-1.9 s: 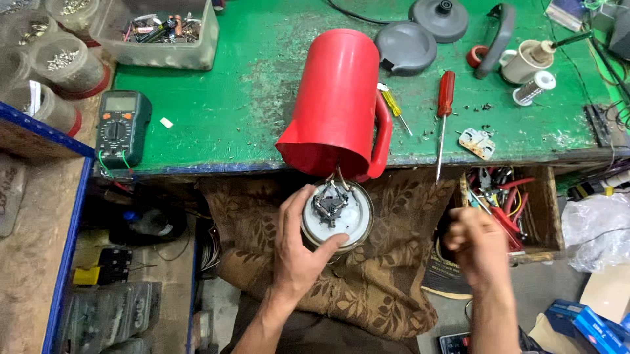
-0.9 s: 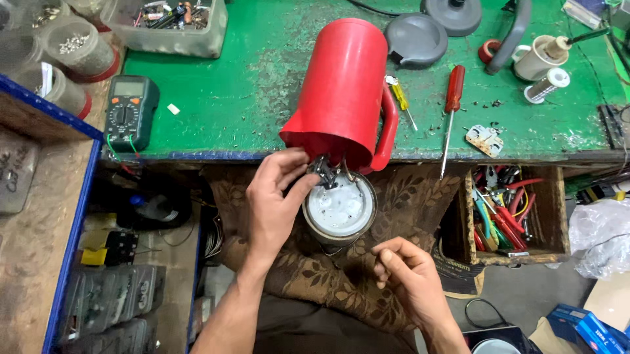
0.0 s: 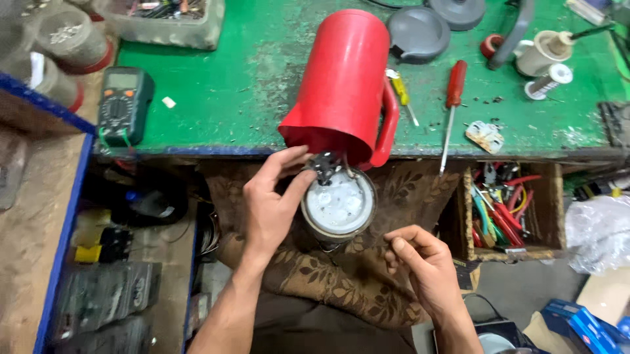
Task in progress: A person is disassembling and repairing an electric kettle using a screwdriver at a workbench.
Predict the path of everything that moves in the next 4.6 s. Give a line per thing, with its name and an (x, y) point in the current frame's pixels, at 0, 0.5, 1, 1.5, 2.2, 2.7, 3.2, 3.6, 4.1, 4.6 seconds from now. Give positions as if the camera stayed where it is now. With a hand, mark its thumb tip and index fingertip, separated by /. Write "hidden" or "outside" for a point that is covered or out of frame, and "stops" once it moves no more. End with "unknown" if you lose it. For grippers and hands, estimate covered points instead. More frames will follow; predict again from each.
small metal mounting plate: (483, 136) (483, 136) (483, 139) (521, 123) (377, 203) (365, 236) (376, 249) (357, 260) (364, 247) (358, 243)
left hand: (312, 173)/(305, 148) (316, 198)/(308, 155) (314, 198)/(320, 151) (317, 203)/(320, 161) (320, 217)/(311, 183) (357, 250)/(351, 237) (374, 269)/(367, 253) (355, 247)/(357, 243) (347, 243)/(349, 222) (341, 235)/(344, 218)
right hand: (396, 240)/(386, 240) (495, 157)/(511, 126) (493, 151)/(492, 128) (516, 137)/(526, 146) (397, 207)/(394, 187) (368, 260)/(376, 216) (374, 274)/(388, 228) (363, 289)/(377, 231) (349, 277)/(381, 223) (366, 270)/(382, 212)

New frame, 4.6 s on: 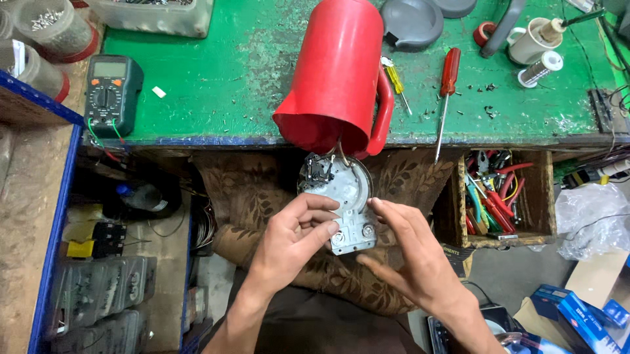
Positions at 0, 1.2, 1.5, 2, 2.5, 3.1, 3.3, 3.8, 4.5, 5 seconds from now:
small metal mounting plate: (352, 233) (352, 236) (351, 242) (360, 185) (330, 175) (331, 175) (324, 175) (317, 175) (318, 177) (324, 182)
left hand: (335, 226)/(337, 209) (333, 222)/(339, 207) (338, 237)/(343, 213) (304, 201)/(302, 152) (309, 194)/(312, 147) (316, 197)/(318, 151) (315, 197)/(318, 153) (315, 184)/(307, 150) (317, 188)/(314, 151) (309, 174)/(316, 164)
right hand: (360, 260)/(375, 202) (360, 264)/(370, 208) (358, 264)/(356, 218) (351, 217)/(365, 165) (328, 198)/(334, 150) (330, 198)/(334, 151) (325, 198)/(328, 150) (319, 199)/(339, 135) (316, 196)/(342, 141) (332, 204)/(346, 137)

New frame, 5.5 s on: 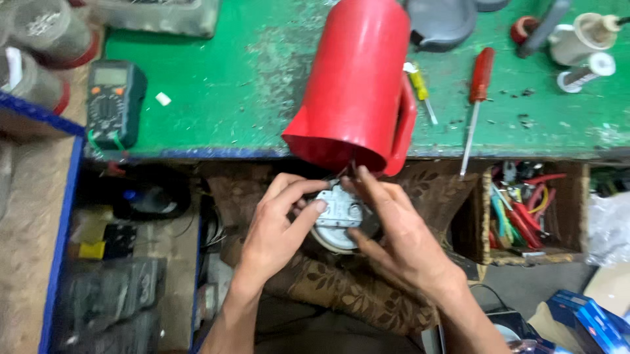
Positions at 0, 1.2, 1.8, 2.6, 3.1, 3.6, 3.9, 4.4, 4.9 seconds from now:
long red-handled screwdriver: (476, 99) (476, 99) (475, 102) (583, 129) (520, 253) (489, 313) (483, 339) outside (485, 259)
left hand: (319, 205)/(327, 186) (223, 143)/(223, 145) (229, 133)/(234, 135) (237, 137)/(246, 118) (291, 213)/(291, 203) (306, 241)/(315, 233) (307, 236)/(312, 227) (320, 261)/(313, 226) (341, 236)/(324, 183)
right hand: (350, 231)/(361, 166) (405, 210)/(400, 187) (471, 123)/(474, 126) (521, 153)/(533, 135) (436, 244)/(448, 225) (405, 280)/(421, 277) (399, 300)/(400, 298) (455, 298)/(471, 293) (412, 238)/(419, 226)

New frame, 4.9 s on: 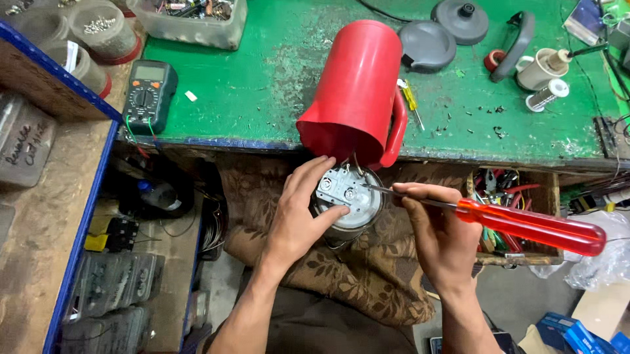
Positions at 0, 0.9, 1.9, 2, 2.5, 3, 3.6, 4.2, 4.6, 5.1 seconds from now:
small metal mounting plate: (338, 188) (337, 187) (337, 186) (339, 187) (344, 189) (344, 189) (345, 189) (344, 184) (344, 185) (349, 182)
long red-handled screwdriver: (465, 209) (436, 201) (431, 180) (429, 169) (423, 153) (434, 149) (434, 147) (439, 144) (435, 144) (472, 153)
left hand: (345, 208)/(333, 159) (344, 201)/(333, 159) (346, 205)/(331, 162) (347, 206)/(331, 164) (354, 210)/(334, 169) (353, 209)/(338, 171) (353, 209)/(336, 172) (352, 203)/(334, 167) (357, 204)/(337, 164) (332, 196)/(317, 146)
right hand: (406, 199)/(412, 190) (392, 194)/(395, 187) (368, 186)/(366, 168) (370, 179)/(375, 171) (372, 173)/(378, 163) (385, 168)/(374, 156) (388, 170)/(379, 157) (385, 163)/(386, 161) (379, 169)/(373, 162) (398, 165)/(401, 160)

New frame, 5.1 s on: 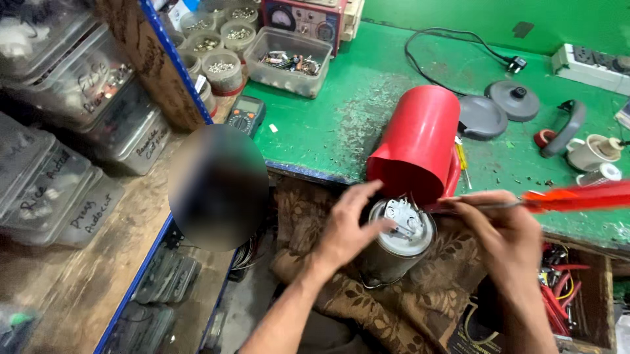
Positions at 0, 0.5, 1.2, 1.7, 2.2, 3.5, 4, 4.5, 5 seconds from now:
long red-handled screwdriver: (529, 202) (572, 238) (542, 251) (559, 286) (566, 305) (492, 229) (487, 231) (482, 232) (470, 224)
left hand: (394, 221)/(380, 181) (310, 151)/(308, 146) (369, 197)/(373, 192) (387, 236)/(386, 230) (394, 251)/(394, 245) (398, 235)/(397, 198) stops
right hand: (455, 206)/(458, 203) (483, 227)/(493, 232) (472, 240)/(468, 228) (476, 264)/(472, 250) (482, 280)/(478, 266) (437, 229)/(437, 221) (434, 230)/(436, 221) (433, 231)/(434, 221) (416, 230)/(414, 222)

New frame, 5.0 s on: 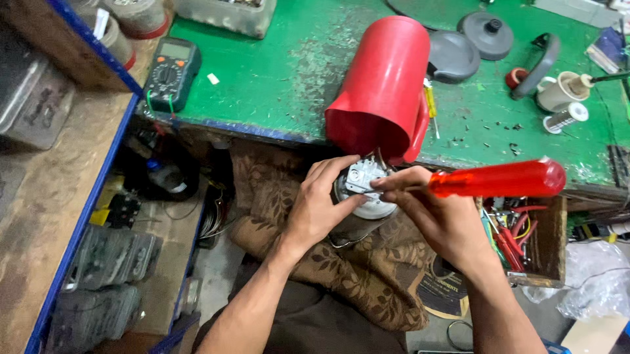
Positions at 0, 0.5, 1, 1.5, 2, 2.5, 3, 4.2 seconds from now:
long red-handled screwdriver: (438, 184) (437, 172) (438, 175) (434, 177) (444, 177) (446, 184) (440, 185) (532, 222)
left hand: (364, 199)/(359, 155) (366, 200)/(362, 157) (367, 201)/(363, 157) (368, 203)/(364, 160) (370, 203)/(367, 160) (371, 204)/(366, 161) (369, 204)/(364, 162) (284, 128)/(275, 104)
right hand: (381, 194)/(378, 185) (385, 186)/(391, 178) (382, 184)/(385, 174) (385, 190)/(377, 185) (395, 189)/(393, 178) (398, 193)/(396, 182) (392, 195)/(392, 182) (447, 206)/(451, 205)

